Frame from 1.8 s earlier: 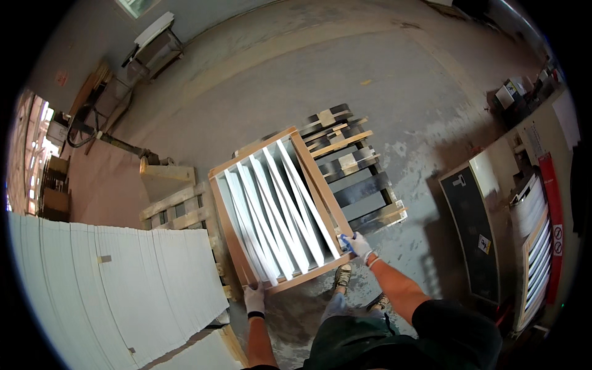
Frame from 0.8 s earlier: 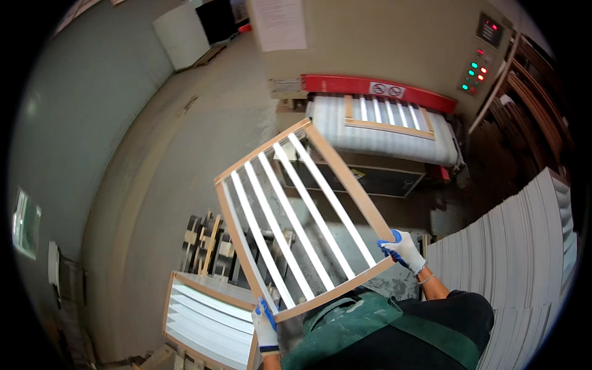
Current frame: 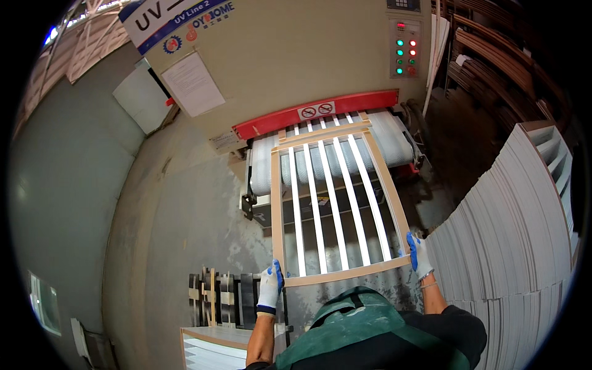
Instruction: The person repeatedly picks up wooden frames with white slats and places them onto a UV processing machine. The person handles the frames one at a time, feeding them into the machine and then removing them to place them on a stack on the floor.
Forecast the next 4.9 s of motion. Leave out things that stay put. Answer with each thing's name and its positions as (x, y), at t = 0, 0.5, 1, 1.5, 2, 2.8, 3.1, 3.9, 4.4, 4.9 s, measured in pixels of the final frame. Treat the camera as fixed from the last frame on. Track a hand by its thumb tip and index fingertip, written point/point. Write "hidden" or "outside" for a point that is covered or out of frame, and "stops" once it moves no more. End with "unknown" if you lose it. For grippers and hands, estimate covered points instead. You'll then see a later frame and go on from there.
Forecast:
wooden frame with white slats: (335, 203) (334, 176) (314, 169) (312, 156) (312, 156) (312, 156) (312, 156) (312, 156) (312, 156) hidden
wooden frame with white slats: (335, 202) (331, 182) (322, 176) (327, 180) (335, 208) (345, 229) (345, 227) (348, 211) (344, 192) (337, 173)
left hand: (275, 265)/(278, 275) (274, 255)/(284, 266) (274, 238)/(282, 246) (279, 245)/(288, 253) (290, 281)/(296, 289) (297, 300)/(301, 309) (298, 302)/(300, 310) (296, 285)/(302, 297) (291, 264)/(296, 274) (287, 263)/(295, 265)
right hand: (408, 234)/(403, 241) (402, 211)/(395, 217) (400, 201)/(394, 207) (399, 211)/(398, 216) (415, 242)/(413, 246) (422, 264)/(419, 262) (423, 263)/(419, 261) (420, 246)/(416, 245) (410, 225)/(409, 231) (402, 208)/(403, 216)

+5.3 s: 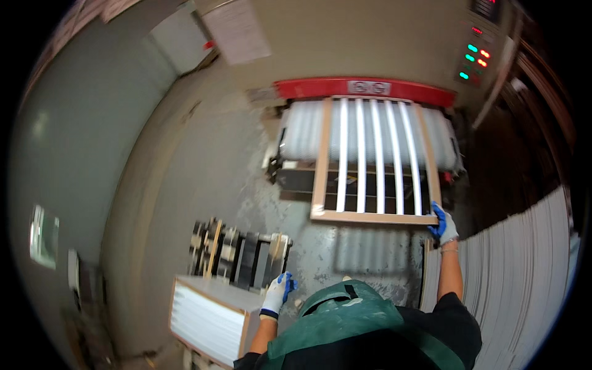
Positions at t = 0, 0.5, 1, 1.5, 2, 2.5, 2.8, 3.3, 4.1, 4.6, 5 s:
wooden frame with white slats: (378, 157) (361, 163) (361, 163) (361, 163) (361, 163) (361, 163) (361, 163) (361, 163) hidden hidden hidden
wooden frame with white slats: hidden hidden hidden (180, 339) (182, 326) (253, 316) (360, 268) (411, 207) (418, 169) (398, 157) (398, 157)
wooden frame with white slats: (208, 324) (208, 324) (179, 337) (186, 335) (190, 321) (295, 255) (360, 221) (378, 184) (380, 164) (375, 177) (378, 200)
left hand: (285, 275)/(291, 278) (259, 344)/(259, 345) (241, 366)/outside (251, 366)/(262, 363) (255, 362)/(251, 357) (247, 293)/(256, 299) (283, 264)/(279, 257) (295, 236)/(296, 247) (303, 225)/(296, 209) (302, 229)/(303, 239) (302, 254)/(308, 263)
right hand: (436, 204)/(432, 206) (392, 241)/(388, 250) (249, 305)/(255, 302) (244, 301)/(253, 300) (258, 301)/(269, 296) (382, 281)/(383, 278) (416, 270)/(415, 269) (432, 233)/(426, 240) (433, 213)/(425, 213) (429, 231)/(425, 232) (431, 257)/(429, 257)

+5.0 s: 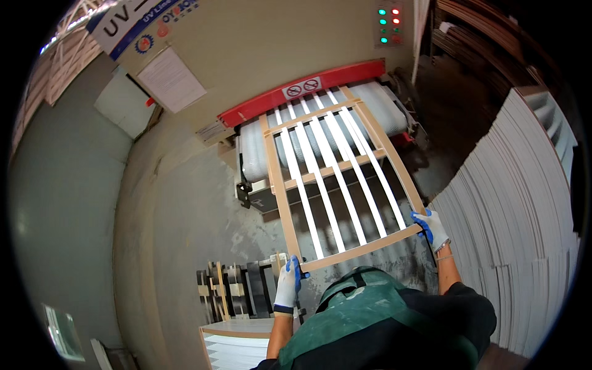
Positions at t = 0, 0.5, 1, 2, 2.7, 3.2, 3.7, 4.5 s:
wooden frame with white slats: (338, 182) (341, 193) (343, 195) (342, 184) (333, 163) (329, 150) (317, 123) (317, 123)
wooden frame with white slats: (237, 352) (237, 352) (237, 352) (237, 352) (237, 352) (237, 352) (237, 352) (228, 369)
left hand: (293, 259)/(303, 266) (295, 272)/(306, 278) (301, 274)/(308, 283) (297, 259)/(303, 272) (286, 238)/(296, 245) (286, 271)/(295, 272) (292, 356)/(296, 356) outside
right hand: (414, 212)/(413, 214) (420, 229)/(418, 228) (422, 232)/(420, 231) (419, 214)/(417, 217) (402, 189)/(404, 194) (396, 172)/(393, 175) (404, 173)/(394, 179) (274, 334)/(280, 324)

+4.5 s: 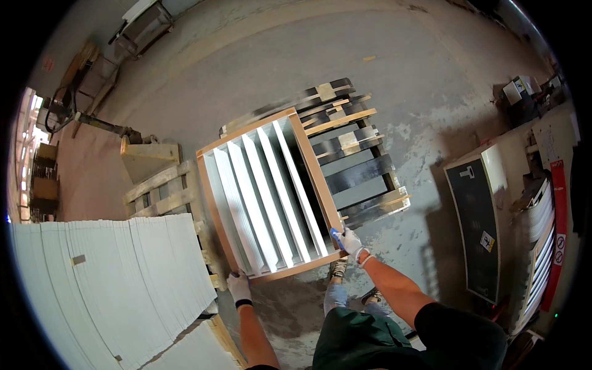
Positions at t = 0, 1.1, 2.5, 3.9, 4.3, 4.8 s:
wooden frame with white slats: (268, 195) (521, 278) (539, 297) (523, 315) (517, 325) (514, 325)
left hand: (242, 268)/(238, 272) (391, 267)/(385, 260) (510, 262)/(491, 269) (469, 288)/(480, 282) (481, 301)/(467, 302) (475, 307)/(464, 304)
right hand: (332, 231)/(341, 232) (483, 331)/(477, 333) (498, 339)/(493, 337) (476, 360)/(474, 356) (468, 368)/(464, 364) outside/(460, 365)

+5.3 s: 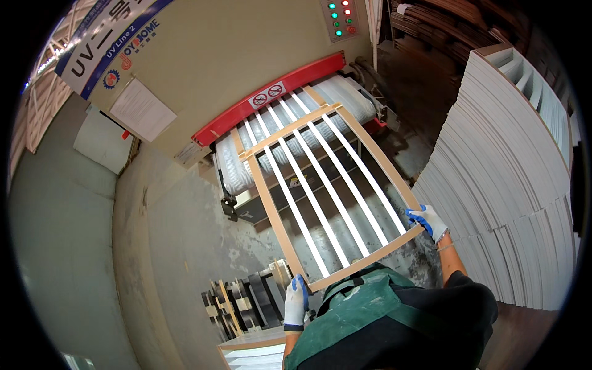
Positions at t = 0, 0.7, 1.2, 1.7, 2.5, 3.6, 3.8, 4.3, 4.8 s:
wooden frame with white slats: (327, 196) (322, 181) (312, 163) (303, 154) (289, 120) stops
wooden frame with white slats: hidden hidden hidden hidden hidden outside (239, 366) (255, 273) (314, 185)
wooden frame with white slats: (254, 358) (254, 358) (254, 358) (254, 358) (254, 358) outside outside (256, 268) (313, 183)
left hand: (298, 278)/(305, 285) (287, 261)/(292, 266) (282, 244)/(291, 248) (290, 267)/(299, 264) outside outside outside (268, 321)/(280, 320) (278, 264)/(274, 260)
right hand: (410, 210)/(408, 211) (403, 183)/(399, 188) (393, 164)/(388, 174) (381, 148)/(379, 156) (351, 246)/(356, 246) (270, 334)/(279, 326) (275, 320)/(285, 315) (362, 238)/(363, 238) (392, 199)/(394, 204)

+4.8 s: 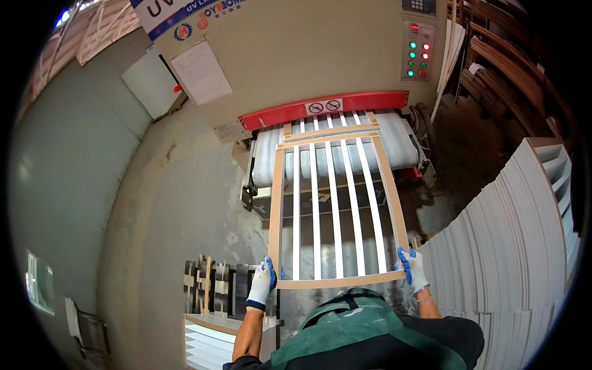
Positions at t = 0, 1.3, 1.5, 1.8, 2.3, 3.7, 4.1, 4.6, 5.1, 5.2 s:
wooden frame with white slats: (336, 209) (331, 163) (327, 158) (327, 158) (327, 158) (327, 158) (327, 158) (327, 158) hidden hidden
wooden frame with white slats: (336, 207) (333, 174) (331, 177) (336, 195) (341, 217) (348, 219) (349, 210) (346, 192) (343, 175) (340, 174)
left hand: (271, 266)/(269, 261) (270, 226)/(281, 233) (274, 231)/(281, 242) (278, 255)/(283, 267) (285, 282)/(289, 294) (290, 287)/(294, 299) (287, 276)/(292, 288) (285, 256)/(291, 265) (283, 272)/(292, 276) (284, 279)/(292, 283)
right hand: (400, 249)/(400, 254) (397, 202)/(390, 206) (395, 205)/(393, 209) (404, 231)/(401, 232) (417, 256)/(414, 260) (419, 258)/(417, 261) (416, 249)/(413, 254) (411, 229)/(408, 234) (407, 209)/(404, 214) (406, 205)/(403, 208)

